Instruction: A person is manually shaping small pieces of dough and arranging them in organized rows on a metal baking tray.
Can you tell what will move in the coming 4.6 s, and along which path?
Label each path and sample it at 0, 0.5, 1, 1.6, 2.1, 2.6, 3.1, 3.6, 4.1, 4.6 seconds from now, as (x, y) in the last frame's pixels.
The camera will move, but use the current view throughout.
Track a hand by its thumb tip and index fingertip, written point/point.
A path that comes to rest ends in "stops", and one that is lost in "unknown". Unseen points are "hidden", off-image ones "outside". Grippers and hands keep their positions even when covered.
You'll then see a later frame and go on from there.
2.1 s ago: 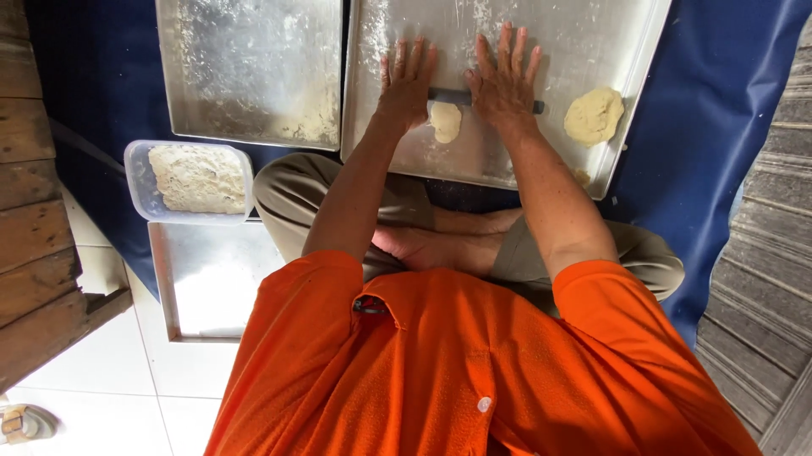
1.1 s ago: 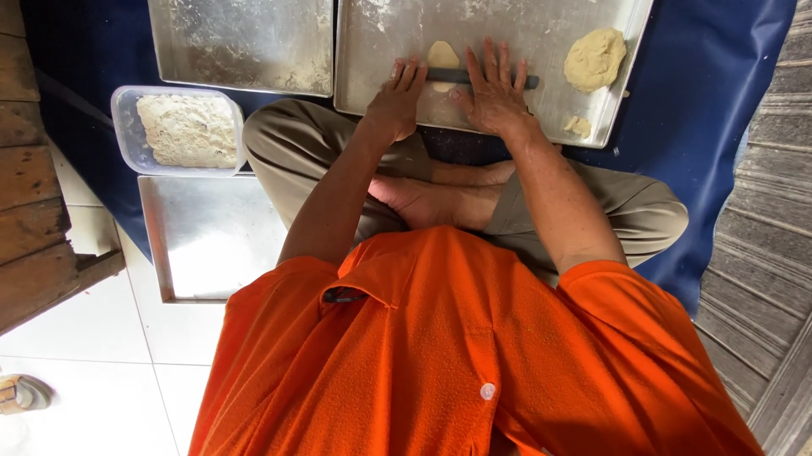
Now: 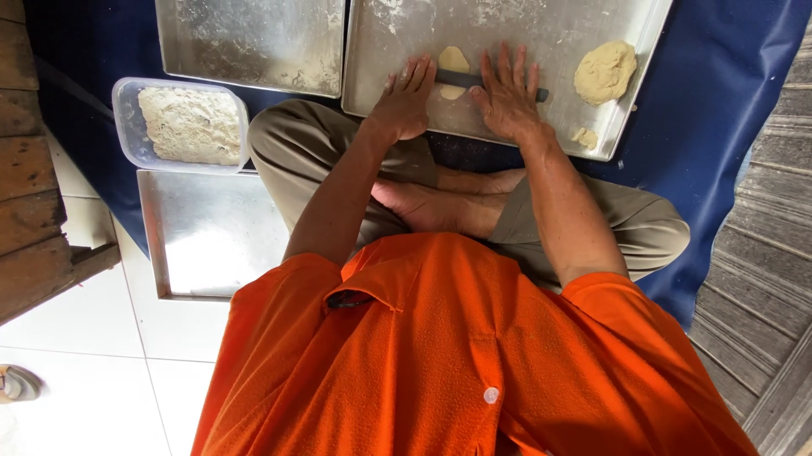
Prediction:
dark grey rolling pin: (477, 84) (477, 68) (479, 80) (473, 102) (513, 54) (497, 70) (495, 89) (534, 71) (466, 32) outside
small dough piece for a star cookie: (452, 72) (452, 72) (452, 72) (452, 72) (453, 82) (451, 80) (434, 71) (415, 12) stops
left hand: (414, 114)/(430, 63) (408, 79)/(433, 24) (406, 113)/(432, 63) (412, 114)/(426, 89) (446, 61)/(444, 56) (451, 63)/(450, 65) (428, 62)/(428, 59) (385, 52)/(400, 42) (391, 50)/(397, 8) (388, 12)/outside
right hand: (472, 88)/(488, 54) (476, 42)/(490, 5) (471, 88)/(488, 48) (500, 120)/(494, 100) (525, 84)/(534, 61) (465, 74)/(458, 63) (473, 92)/(462, 69) (520, 73)/(527, 42) (450, 33)/(433, 14) outside

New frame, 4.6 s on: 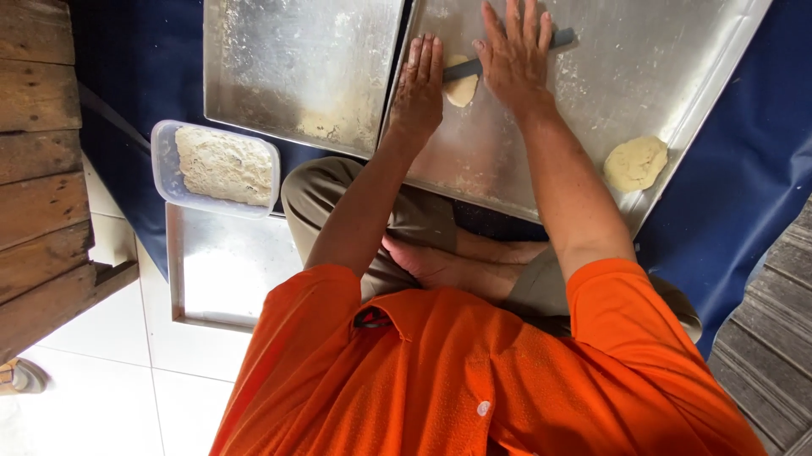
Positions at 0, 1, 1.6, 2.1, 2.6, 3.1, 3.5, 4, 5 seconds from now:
dark grey rolling pin: (497, 60) (480, 147) (474, 163) stops
small dough piece for a star cookie: (459, 80) (459, 80) (459, 80) (459, 80) (459, 80) (451, 92) (450, 100) stops
metal star cookie cutter: hidden hidden (521, 181) (456, 98) stops
left hand: (428, 87)/(436, 42) (419, 171)/(430, 150) (419, 175)/(430, 162) (426, 173)/(432, 158) (419, 124)/(431, 108) (432, 105)/(447, 90) (441, 96)/(450, 86) (438, 91)/(442, 82) (438, 97)/(433, 87)
right hand: (478, 41)/(487, 4) (499, 191)/(500, 171) (512, 176)/(524, 158) (456, 110)/(470, 68) (462, 117)/(469, 82) (458, 107)/(464, 89) (468, 108)/(462, 99) (466, 95)/(468, 96) (461, 99)/(472, 101)

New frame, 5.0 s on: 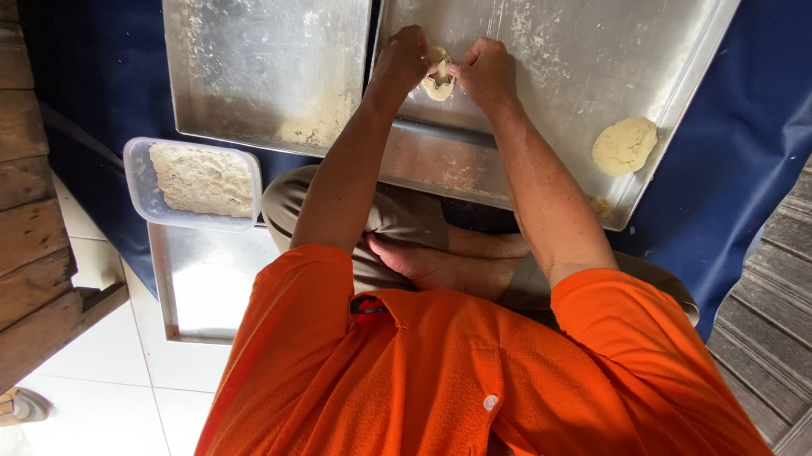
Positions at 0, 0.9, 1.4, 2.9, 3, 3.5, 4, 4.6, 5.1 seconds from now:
small dough piece for a star cookie: (438, 72) (445, 79) (442, 81) (446, 77) (446, 78) (447, 80) (457, 106) (480, 154) (479, 169)
metal star cookie cutter: (445, 70) (454, 69) (442, 93) (457, 101) (457, 108) (438, 139) (439, 142) hidden hidden
left hand: (427, 67)/(420, 56) (441, 63)/(445, 75) (448, 117)/(451, 124) (427, 90)/(431, 78) (427, 89)/(431, 78) (429, 92)/(432, 77) (447, 103)/(453, 97) (477, 150)/(485, 134) (476, 155)/(490, 140)
right hand: (452, 68)/(464, 70) (460, 78)/(457, 59) (484, 105)/(469, 84) (464, 102)/(462, 92) (463, 111)/(459, 104) (448, 137)/(436, 122) (468, 107)/(466, 80) (488, 166)/(490, 147) (493, 184)/(492, 166)

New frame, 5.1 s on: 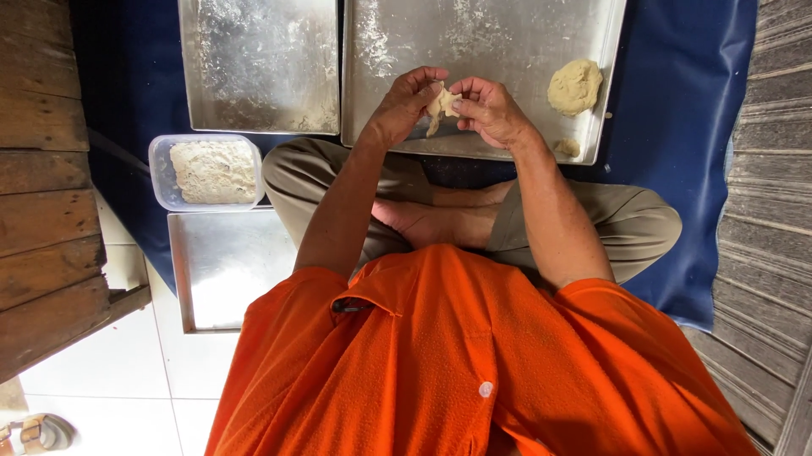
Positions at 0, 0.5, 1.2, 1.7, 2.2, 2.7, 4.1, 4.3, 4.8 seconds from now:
small dough piece for a star cookie: (443, 101) (439, 85) (412, 71) (412, 71) (412, 71) (416, 79) stops
metal star cookie cutter: hidden hidden (421, 125) (413, 112) (443, 100) (430, 72) stops
left hand: (437, 89)/(447, 76) (436, 83)/(437, 64) (420, 126)/(411, 109) (407, 113)/(405, 109) (396, 105)/(393, 90) (404, 96)/(406, 80) stops
right hand: (455, 106)/(452, 93) (449, 89)/(444, 76) (424, 129)/(419, 128) (412, 128)/(413, 101) (446, 110)/(448, 85) (434, 84)/(429, 58) (430, 86)/(422, 61) (427, 86)/(421, 60) (435, 83)/(417, 62)

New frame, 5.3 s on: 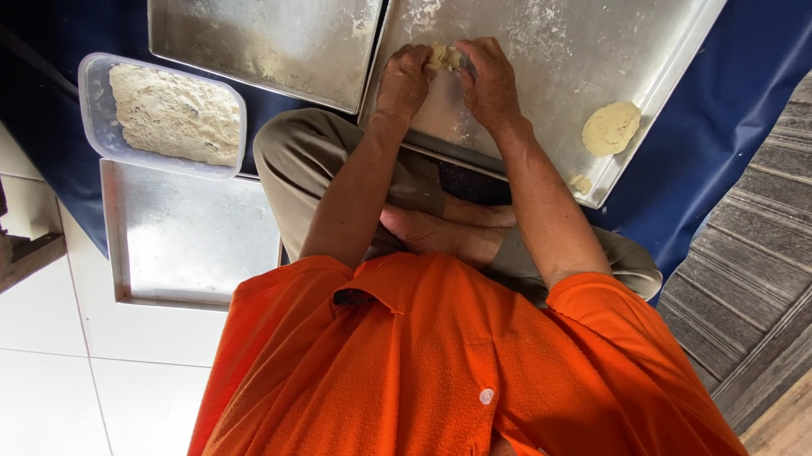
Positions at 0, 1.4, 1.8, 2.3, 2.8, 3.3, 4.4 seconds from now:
metal star cookie cutter: (457, 60) (446, 54) (444, 55) (444, 58) (434, 45) (462, 58) (438, 114)
left hand: (426, 71)/(430, 54) (421, 69)/(427, 53) (419, 68)/(428, 36) (417, 60)/(415, 60) (398, 92)/(409, 77) stops
right hand: (465, 73)/(456, 46) (449, 65)/(442, 42) (450, 59)/(443, 50) (444, 57)/(442, 61) (430, 76)/(453, 24) (450, 67)/(468, 44) (434, 69)/(437, 55)

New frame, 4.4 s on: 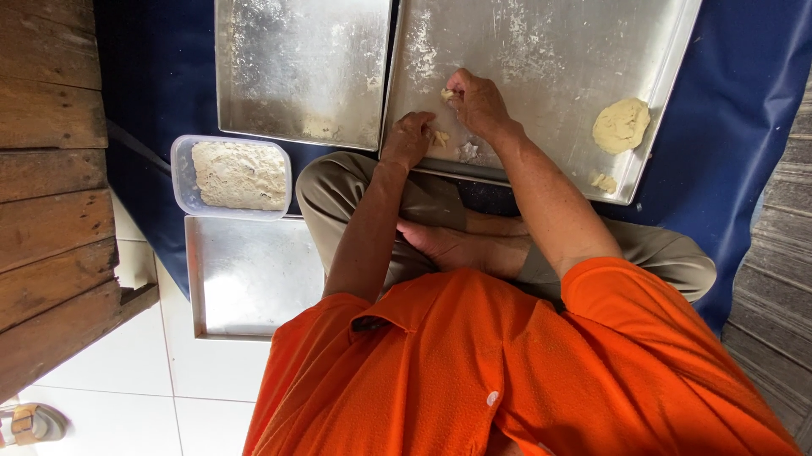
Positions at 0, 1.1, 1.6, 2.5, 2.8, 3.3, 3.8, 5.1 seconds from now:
small dough piece for a star cookie: (449, 94) (481, 88) (487, 77) outside outside outside outside hidden
ragged dough trimming: (439, 138) (435, 132) (436, 118) (436, 118) (436, 118) (436, 118) (436, 118) (447, 125)
left hand: (425, 130)/(433, 117) (422, 128)/(429, 113) (433, 110)/(439, 97) (447, 86)/(452, 75) (446, 84)/(452, 74) (442, 84)/(447, 74) (443, 83)/(448, 74) (437, 124)/(445, 118)
right hand: (451, 102)/(451, 89) (498, 68)/(498, 73) (493, 89)/(495, 68) outside outside outside outside (543, 146)/(539, 137)

